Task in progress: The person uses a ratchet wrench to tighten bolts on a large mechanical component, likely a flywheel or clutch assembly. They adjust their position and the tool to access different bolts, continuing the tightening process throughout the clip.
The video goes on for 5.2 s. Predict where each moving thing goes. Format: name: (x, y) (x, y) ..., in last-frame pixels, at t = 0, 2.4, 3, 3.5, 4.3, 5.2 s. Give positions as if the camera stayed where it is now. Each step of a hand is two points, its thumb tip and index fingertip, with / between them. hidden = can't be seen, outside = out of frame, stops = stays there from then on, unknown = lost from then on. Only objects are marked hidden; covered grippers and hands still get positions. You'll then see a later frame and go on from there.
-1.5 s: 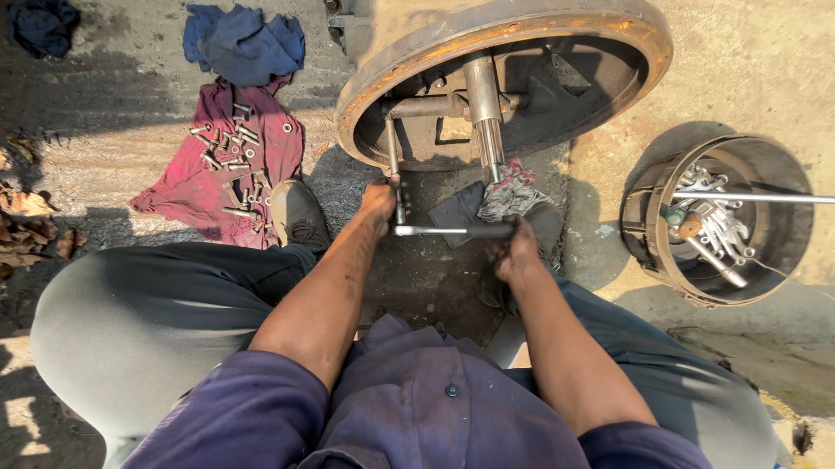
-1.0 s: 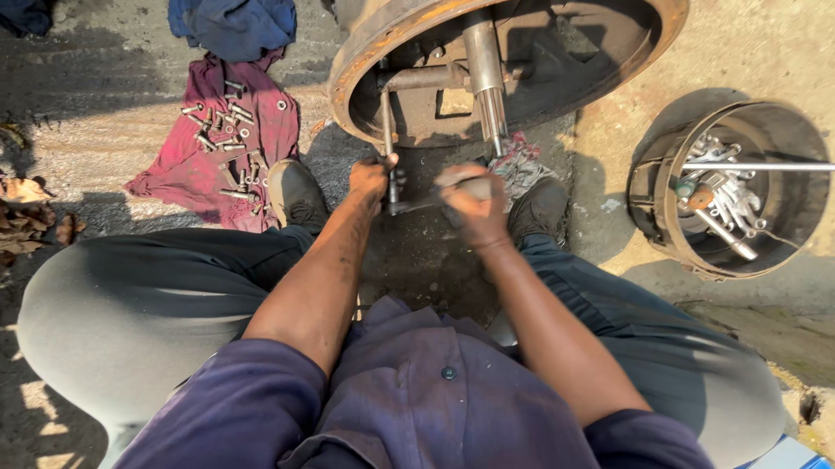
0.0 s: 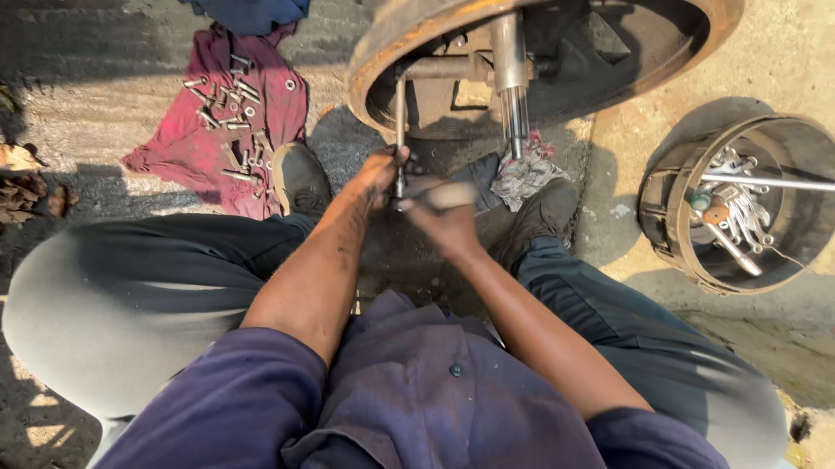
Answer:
ratchet wrench with black grip and long socket extension: (402, 201) (397, 124) (395, 170) (402, 191) (398, 192) (400, 181)
left hand: (409, 145)/(413, 159) (417, 123)/(407, 133) (405, 128)/(406, 136) (396, 124)/(403, 131) (400, 124)/(402, 142) (403, 131)/(408, 152)
right hand: (411, 204)/(423, 189) (416, 127)/(404, 132) (381, 175)/(384, 167) (413, 170)/(406, 165) (436, 165)/(440, 175) (405, 185)/(410, 177)

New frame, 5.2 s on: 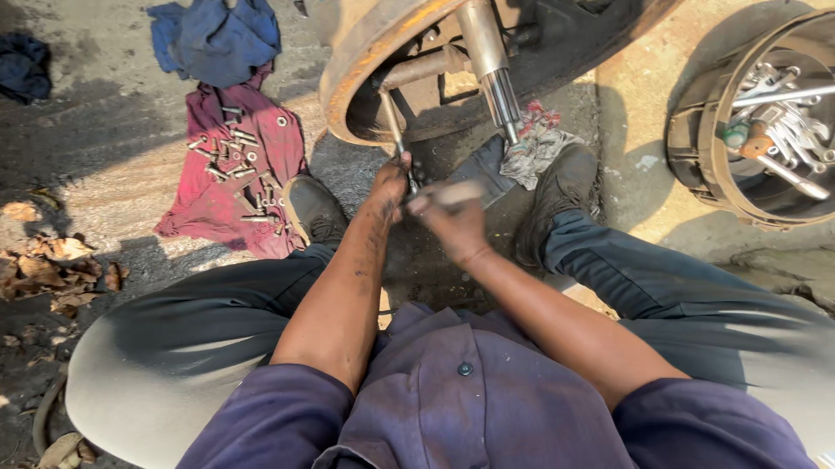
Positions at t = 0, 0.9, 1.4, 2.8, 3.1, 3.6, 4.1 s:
ratchet wrench with black grip and long socket extension: (416, 198) (423, 212) (430, 209) (434, 203) (431, 207) (426, 211) (465, 240)
left hand: (409, 146)/(418, 164) (413, 154)/(420, 164) (413, 155)/(423, 174) (409, 151)/(425, 179) (414, 157)/(422, 179) (418, 157)/(425, 175) (453, 184)/(448, 201)
right hand: (422, 205)/(425, 195) (536, 152)/(532, 149) (542, 143)/(543, 143) (552, 132)/(547, 121) (548, 134)/(540, 131) (516, 164)/(514, 169) (544, 219)/(562, 220)

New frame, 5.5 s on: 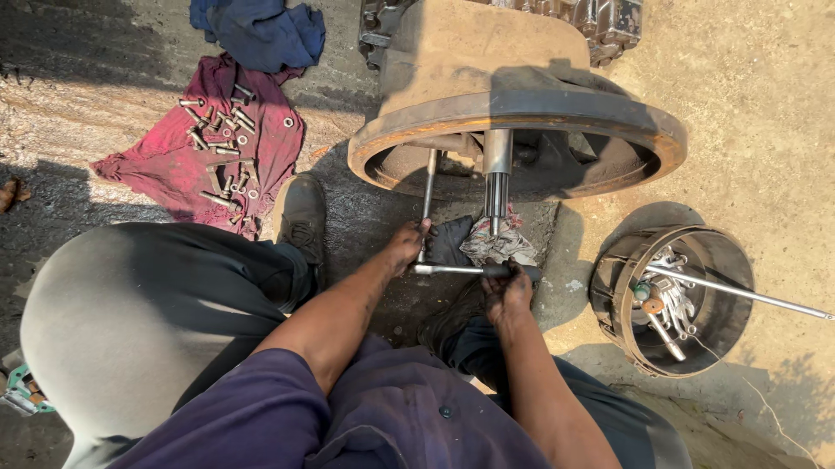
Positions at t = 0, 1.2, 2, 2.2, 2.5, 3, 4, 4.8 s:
ratchet wrench with black grip and long socket extension: (425, 268) (426, 267) (427, 266) (424, 243) (427, 268) (424, 266) (422, 258) (416, 261)
left hand: (434, 215)/(436, 234) (432, 211)/(423, 222) (425, 208)/(427, 220) (425, 209)/(423, 222) (426, 209)/(427, 222) (430, 213)/(422, 216) (425, 204)/(419, 209) (417, 209)/(413, 212)
right hand: (517, 266)/(507, 257) (465, 260)/(461, 257) (465, 260)/(454, 255) (412, 283)/(415, 272) (469, 266)/(452, 262) (462, 261)/(446, 261) (417, 264)/(432, 251) (395, 260)/(415, 242)

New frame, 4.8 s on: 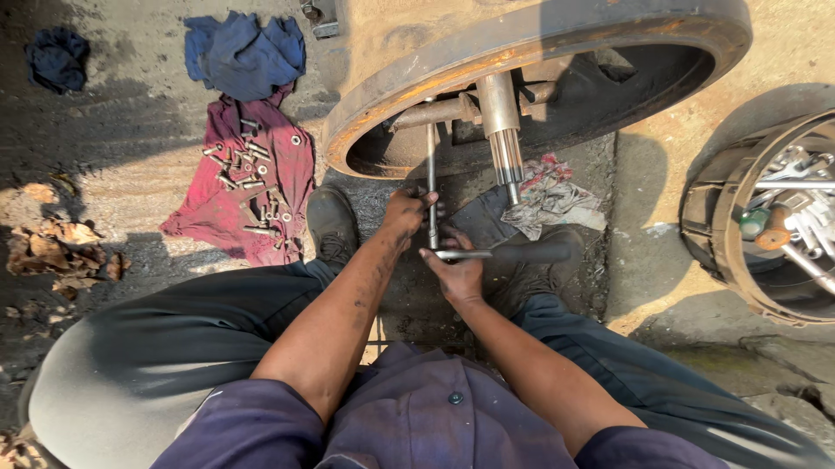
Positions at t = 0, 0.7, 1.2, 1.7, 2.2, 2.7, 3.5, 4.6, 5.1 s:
ratchet wrench with black grip and long socket extension: (440, 253) (469, 236) (458, 257) (460, 286) (447, 285) stops
left hand: (437, 193)/(436, 197) outside unknown
right hand: (424, 254)/(443, 228) (454, 232)/(465, 217) (457, 232)/(441, 229) (458, 263)/(449, 258) (425, 172)/(424, 163) (434, 19)/outside (375, 45)/(377, 24) (386, 58)/(406, 20) (393, 49)/(408, 9)

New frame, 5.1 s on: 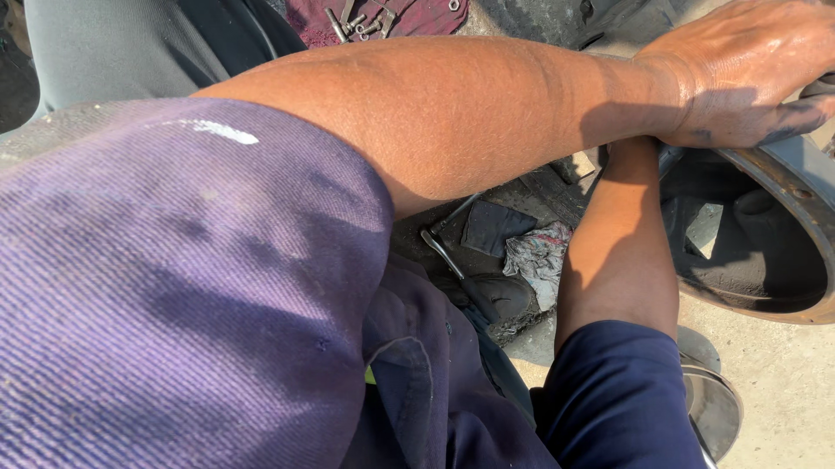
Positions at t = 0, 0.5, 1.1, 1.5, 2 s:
left hand: (821, 106)/(818, 75) (735, 134)/(798, 99) (714, 139)/(780, 103) (741, 128)/(795, 108) (747, 120)/(772, 92)
right hand: (619, 54)/(654, 41) (610, 60)/(642, 45) (596, 63)/(626, 47) (587, 67)/(617, 51) (577, 71)/(607, 57)

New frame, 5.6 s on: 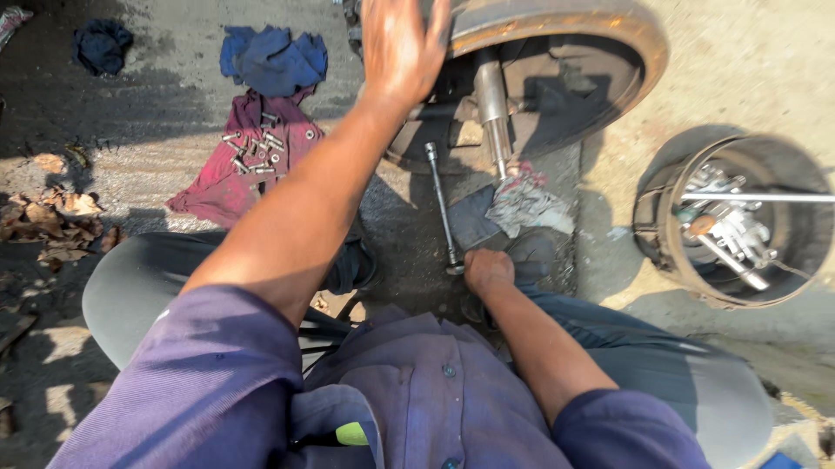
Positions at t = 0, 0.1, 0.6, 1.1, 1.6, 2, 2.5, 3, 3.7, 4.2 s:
ratchet wrench with black grip and long socket extension: (455, 268) (454, 267) (431, 268) (441, 239) (436, 227) (425, 214) (442, 222) (442, 226) (443, 211) (444, 205)
right hand: (470, 258)/(473, 263) (471, 260)/(474, 264) (454, 267)/(461, 270) (468, 246)/(474, 248) (466, 241)/(469, 240) (425, 239)/(418, 227) (530, 224)/(529, 207) (504, 215)/(508, 216) (474, 220)/(476, 221) (456, 234)/(457, 225)

